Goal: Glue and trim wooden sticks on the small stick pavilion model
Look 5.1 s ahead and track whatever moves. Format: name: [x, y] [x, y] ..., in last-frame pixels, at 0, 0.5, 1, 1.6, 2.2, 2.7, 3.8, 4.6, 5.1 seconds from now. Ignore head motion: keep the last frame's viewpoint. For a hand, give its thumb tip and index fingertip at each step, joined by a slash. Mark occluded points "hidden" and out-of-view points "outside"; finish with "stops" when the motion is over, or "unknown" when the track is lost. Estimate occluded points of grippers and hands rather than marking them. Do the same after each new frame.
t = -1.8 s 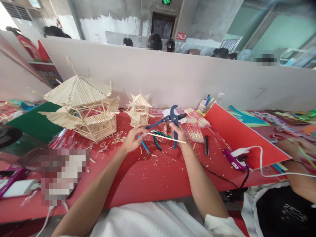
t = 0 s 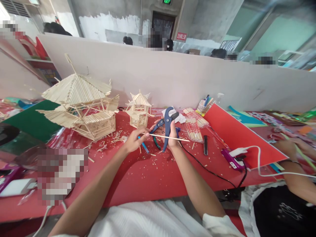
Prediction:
blue cutting pliers: [167, 121] [156, 129] [154, 132] [153, 133] [153, 132] [152, 131] [152, 133] [145, 139] [146, 139]
long thin wooden stick: [168, 137] [154, 117] [149, 120] [153, 124] [154, 125] [154, 124] [155, 125] [151, 127] [151, 127]
left hand: [150, 134]/[148, 139] [140, 123]/[141, 126] [139, 124]/[140, 126] [142, 128]/[145, 127] [142, 128]/[145, 128] [142, 128]/[145, 128] [141, 130]/[142, 127] [137, 140]/[149, 138] [132, 139]/[147, 136]
right hand: [173, 118]/[157, 123] [157, 125]/[154, 135] [154, 130]/[155, 140] [153, 131]/[156, 141] [152, 132]/[157, 142] [152, 132]/[155, 141] [150, 133]/[153, 140] [145, 142]/[153, 148] [142, 142]/[149, 142]

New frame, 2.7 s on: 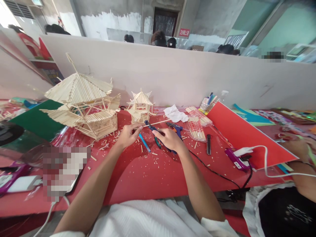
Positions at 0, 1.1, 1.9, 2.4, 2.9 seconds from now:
blue cutting pliers: [154, 130] [153, 132] [147, 138] [147, 138] [145, 135]
left hand: [143, 127]/[146, 127] [142, 129]/[143, 126] [139, 139]/[150, 136] [133, 138]/[149, 135] [130, 138]/[147, 132]
right hand: [153, 131]/[156, 140] [152, 132]/[154, 139] [146, 141]/[155, 147] [144, 141]/[150, 141] [143, 138]/[147, 137]

